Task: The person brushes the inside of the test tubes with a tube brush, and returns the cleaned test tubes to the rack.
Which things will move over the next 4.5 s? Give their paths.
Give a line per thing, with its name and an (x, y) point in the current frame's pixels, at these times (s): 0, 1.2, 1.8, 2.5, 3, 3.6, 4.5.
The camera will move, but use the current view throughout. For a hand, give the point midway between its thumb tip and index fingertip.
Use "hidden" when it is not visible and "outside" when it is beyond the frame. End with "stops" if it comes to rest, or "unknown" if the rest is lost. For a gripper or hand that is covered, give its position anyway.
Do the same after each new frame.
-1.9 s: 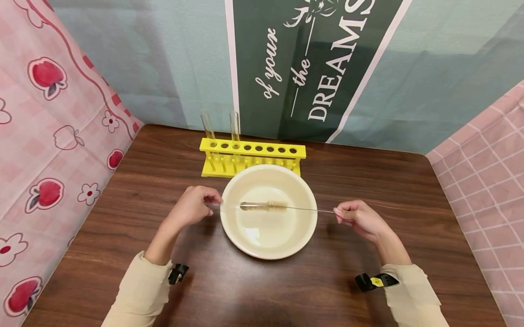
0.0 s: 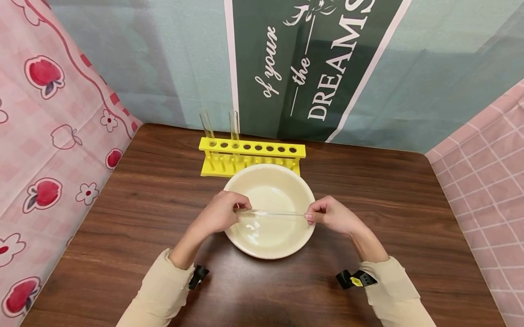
clear glass test tube: (256, 213) (252, 208) (247, 205) (235, 202) (231, 202) (219, 198) (203, 192)
wire-handled tube brush: (280, 213) (275, 209) (274, 206) (276, 202) (279, 202) (289, 202) (312, 198)
left hand: (246, 217) (240, 213) (236, 210) (226, 209) (222, 208) unknown
right hand: (313, 223) (312, 219) (314, 214) (324, 212) (333, 211) (342, 211) (365, 210)

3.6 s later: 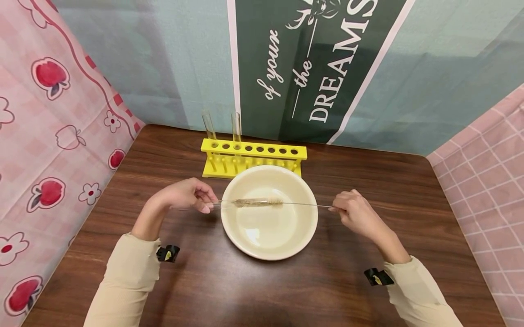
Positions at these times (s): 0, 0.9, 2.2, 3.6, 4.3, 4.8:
clear glass test tube: (221, 199) (204, 193) (240, 144) (264, 114) (261, 122) (259, 131)
wire-handled tube brush: (290, 203) (313, 200) (299, 209) stops
right hand: (343, 213) (366, 212) (340, 216) stops

